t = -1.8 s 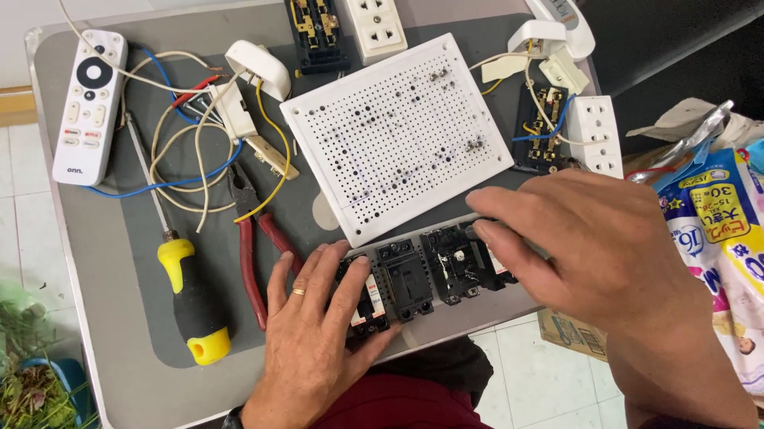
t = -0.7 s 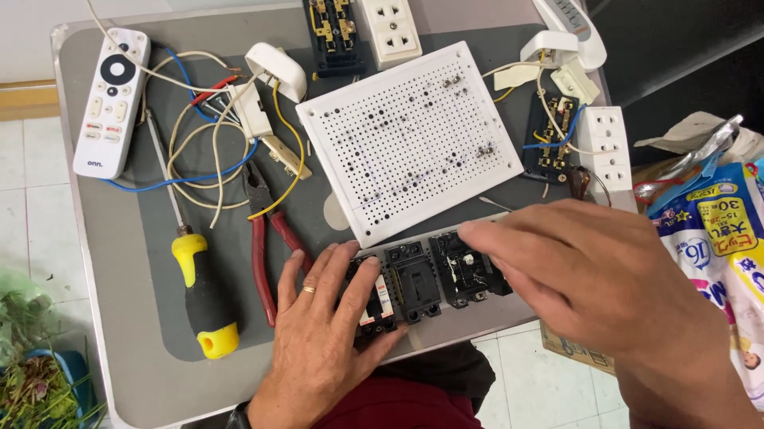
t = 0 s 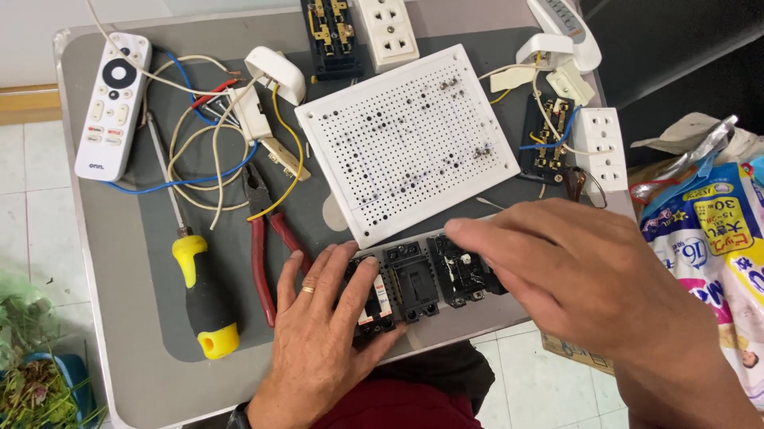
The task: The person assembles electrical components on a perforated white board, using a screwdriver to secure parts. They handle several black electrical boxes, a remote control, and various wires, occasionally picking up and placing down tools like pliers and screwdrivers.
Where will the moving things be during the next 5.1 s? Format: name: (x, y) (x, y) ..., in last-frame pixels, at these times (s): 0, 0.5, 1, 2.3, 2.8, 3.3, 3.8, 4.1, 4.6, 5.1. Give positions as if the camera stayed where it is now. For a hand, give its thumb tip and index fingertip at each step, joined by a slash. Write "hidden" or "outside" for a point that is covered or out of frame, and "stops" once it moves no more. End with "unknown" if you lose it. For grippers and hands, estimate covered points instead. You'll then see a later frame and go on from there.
grey and blue screwdriver: (506, 243) (510, 245) (514, 246) (526, 241) hidden hidden hidden hidden hidden hidden
right hand: (487, 242)/(462, 224) (489, 234)/(469, 217) (477, 229)/(474, 210) (477, 210)/(488, 209) (493, 223)/(486, 222) (500, 233)/(477, 229) (483, 231)/(499, 237) (490, 231)/(488, 230) (486, 244)/(470, 231) (482, 234)/(478, 221)

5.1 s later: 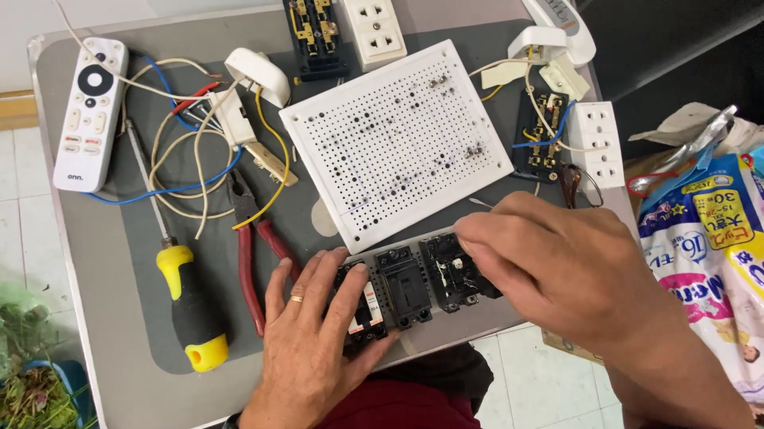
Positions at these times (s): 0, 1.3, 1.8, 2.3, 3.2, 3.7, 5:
grey and blue screwdriver: hidden hidden (524, 256) (526, 257) (529, 258) hidden (495, 244)
right hand: (471, 239)/(466, 227) (481, 241)/(460, 239) (471, 227)/(471, 219) (484, 240)/(465, 231) (478, 225)/(477, 216) (490, 235)/(466, 227) (500, 231)/(475, 209)

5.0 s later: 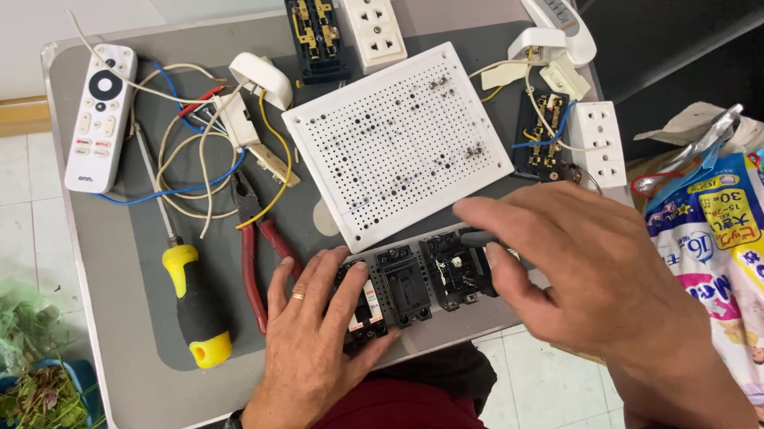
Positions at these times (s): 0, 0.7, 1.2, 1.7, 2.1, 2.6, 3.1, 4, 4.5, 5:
grey and blue screwdriver: (489, 241) (508, 245) (521, 249) hidden hidden hidden hidden hidden (523, 253) (476, 242)
right hand: (495, 229)/(470, 207) (491, 247)/(458, 237) (475, 230)/(474, 218) (489, 250)/(468, 244) (492, 243)/(465, 244) (480, 247)/(451, 232) (483, 227)/(467, 225) (489, 244)/(462, 240) (475, 226)/(476, 217) (488, 224)/(477, 219)

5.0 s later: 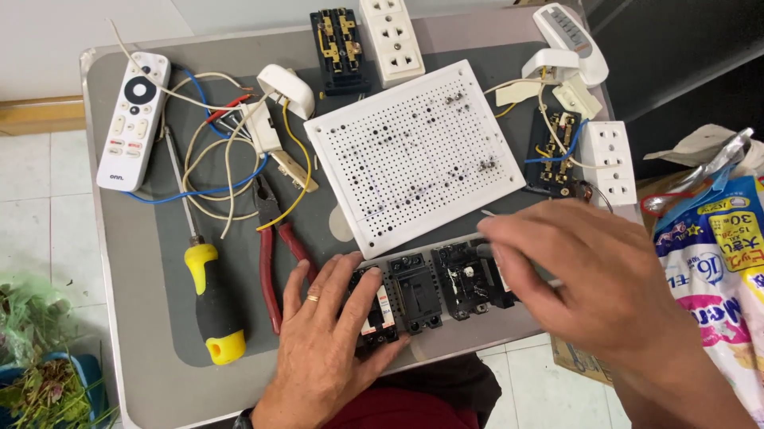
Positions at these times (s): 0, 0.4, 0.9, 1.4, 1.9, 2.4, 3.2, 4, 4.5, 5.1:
grey and blue screwdriver: (487, 250) (503, 253) (524, 258) hidden hidden hidden hidden hidden (485, 249) (530, 264)
right hand: (500, 234)/(489, 229) (496, 248)/(476, 233) (487, 237)/(492, 223) (494, 250)/(476, 233) (492, 263)/(472, 241) (498, 245)/(478, 232) (499, 261)/(474, 241) (488, 244)/(484, 233) (497, 248)/(486, 228) (487, 245)/(489, 225)

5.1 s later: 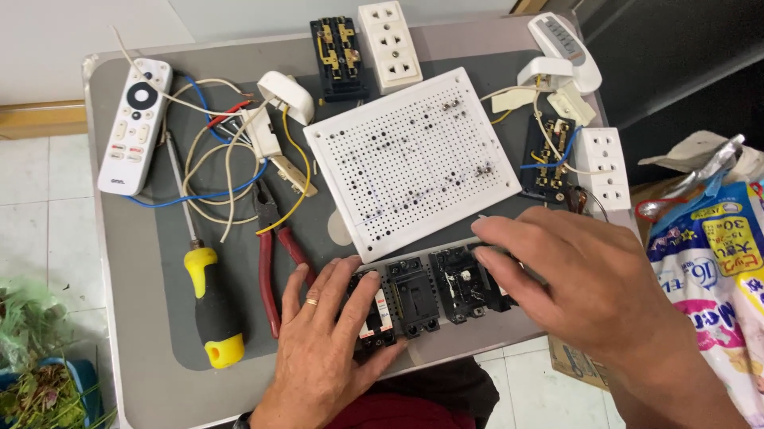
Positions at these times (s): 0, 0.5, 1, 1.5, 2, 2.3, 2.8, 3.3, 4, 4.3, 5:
grey and blue screwdriver: (525, 267) (530, 271) hidden hidden hidden hidden (486, 254) (530, 269) (519, 263) (542, 237) (594, 176)
right hand: (484, 248)/(486, 228) (491, 247)/(479, 229) (495, 251)/(473, 236) (494, 246)/(482, 240) (491, 248)/(484, 242) (487, 246)/(483, 240) (493, 244)/(492, 233) (485, 242)/(487, 230) (474, 245)/(496, 234) (501, 249)/(490, 240) (584, 154)/(591, 132)

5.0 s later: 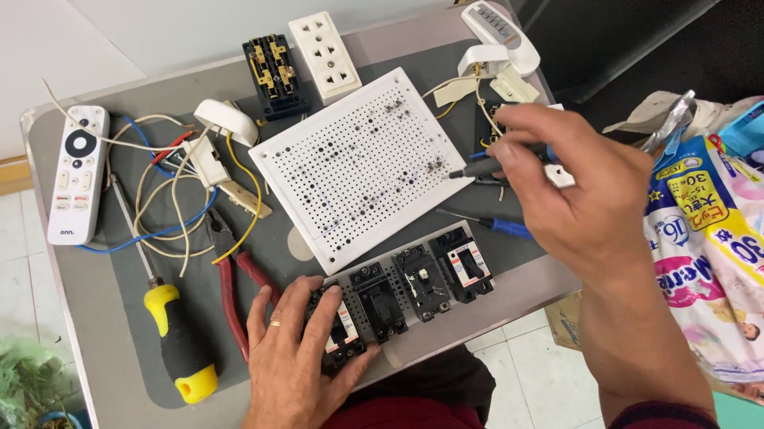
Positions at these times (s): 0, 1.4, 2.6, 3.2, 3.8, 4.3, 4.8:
grey and blue screwdriver: (516, 160) (426, 81) hidden hidden (419, 60) (423, 55) (514, 178)
right hand: (503, 139)/(504, 118) (416, 61)/(408, 41) unknown

